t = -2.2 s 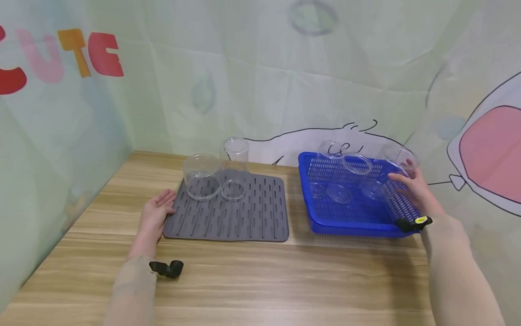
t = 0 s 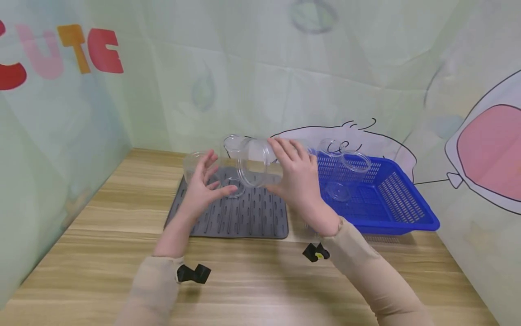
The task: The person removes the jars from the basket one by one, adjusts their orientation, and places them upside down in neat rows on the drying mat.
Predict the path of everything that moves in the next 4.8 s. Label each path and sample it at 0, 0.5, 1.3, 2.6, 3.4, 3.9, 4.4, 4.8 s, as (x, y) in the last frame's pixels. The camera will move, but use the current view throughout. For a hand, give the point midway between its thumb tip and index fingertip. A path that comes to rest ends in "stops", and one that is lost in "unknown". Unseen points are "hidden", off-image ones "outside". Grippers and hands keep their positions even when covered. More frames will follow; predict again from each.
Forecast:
large clear plastic jar: hidden (267, 177) (264, 182) (253, 166) (264, 172) (264, 171) (269, 166) (283, 164)

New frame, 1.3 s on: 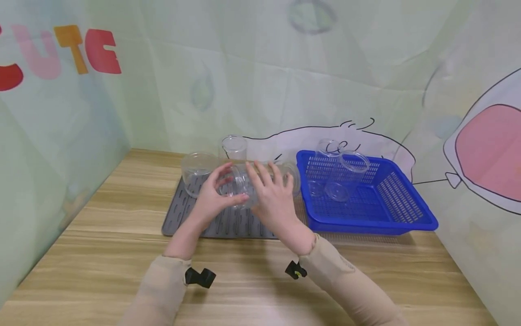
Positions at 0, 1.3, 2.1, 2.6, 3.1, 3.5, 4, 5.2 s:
large clear plastic jar: (262, 182) (251, 166) (262, 172) (262, 171) (266, 167) (280, 164) (281, 160) (267, 167)
left hand: (230, 179) (212, 170) (224, 175) (222, 173) (191, 159) (159, 158) (153, 175) (162, 195)
right hand: (241, 186) (286, 162) (281, 168) (280, 163) (286, 159) (288, 152) (284, 147) (264, 158)

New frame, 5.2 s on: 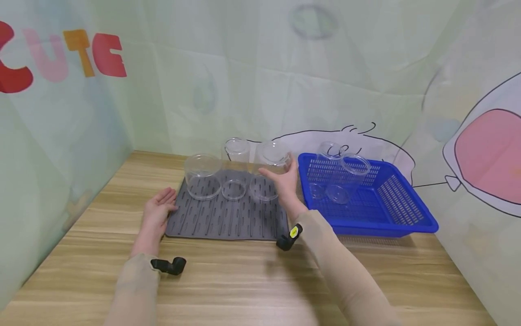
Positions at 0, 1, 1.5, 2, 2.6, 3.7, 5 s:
right hand: (266, 160) (264, 165) (267, 162) (287, 145) (346, 133) (356, 164) (340, 170)

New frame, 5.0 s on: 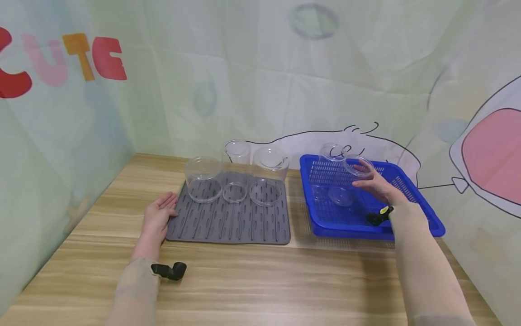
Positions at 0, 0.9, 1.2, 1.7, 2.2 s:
medium clear plastic jar: (349, 181) (357, 176) (364, 168) (375, 154) (374, 138)
right hand: (344, 172) (351, 165) (356, 158) (367, 144) (365, 132)

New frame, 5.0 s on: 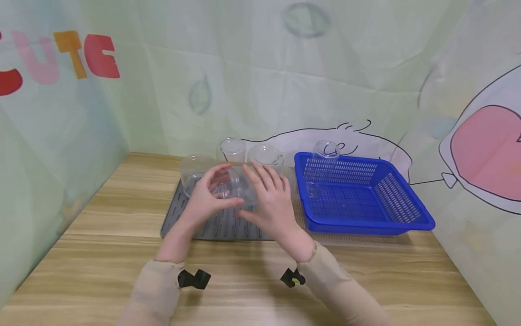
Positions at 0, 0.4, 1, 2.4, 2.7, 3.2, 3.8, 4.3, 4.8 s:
medium clear plastic jar: (254, 185) (248, 175) (251, 170) (255, 173) (247, 170) (228, 171) (208, 188) (193, 198) (189, 200)
left hand: (227, 181) (213, 173) (214, 174) (205, 166) (171, 159) (154, 176) (161, 194) (161, 199) (160, 202)
right hand: (231, 190) (265, 172) (282, 167) (271, 163) (259, 160) (230, 160) (204, 175) (187, 184) (182, 186)

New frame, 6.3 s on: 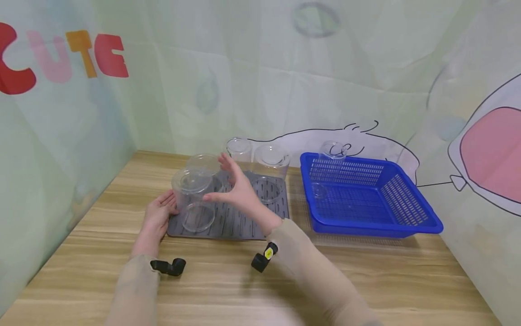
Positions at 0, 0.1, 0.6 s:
right hand: (207, 172) (213, 164) (276, 131)

